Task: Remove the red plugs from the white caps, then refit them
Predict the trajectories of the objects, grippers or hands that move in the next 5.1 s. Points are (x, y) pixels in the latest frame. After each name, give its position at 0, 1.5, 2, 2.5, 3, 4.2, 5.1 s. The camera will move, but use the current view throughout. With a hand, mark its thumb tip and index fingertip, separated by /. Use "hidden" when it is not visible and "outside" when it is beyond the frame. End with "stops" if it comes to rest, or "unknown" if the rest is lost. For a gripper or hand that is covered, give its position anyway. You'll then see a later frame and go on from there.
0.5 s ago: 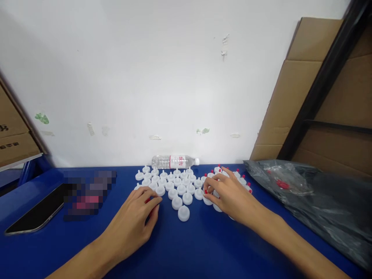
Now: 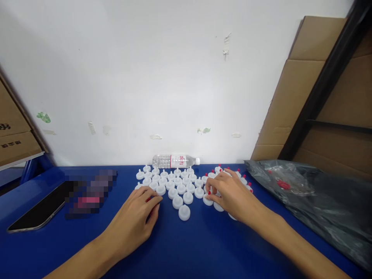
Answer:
white nozzle cap: (199, 192) (188, 207) (182, 214) (181, 217) hidden (207, 211) (206, 211)
left hand: (159, 203)/(167, 202) (165, 200)/(169, 202) (171, 214)/(176, 219) (169, 219)/(172, 231) (172, 224)/(170, 234) (146, 205)/(152, 194) (157, 207)/(160, 206)
right hand: (209, 196)/(210, 193) (188, 212)/(178, 199) (183, 224)/(174, 208) (183, 224)/(170, 222) (179, 225)/(170, 216) (203, 207)/(205, 207) (198, 193)/(195, 181)

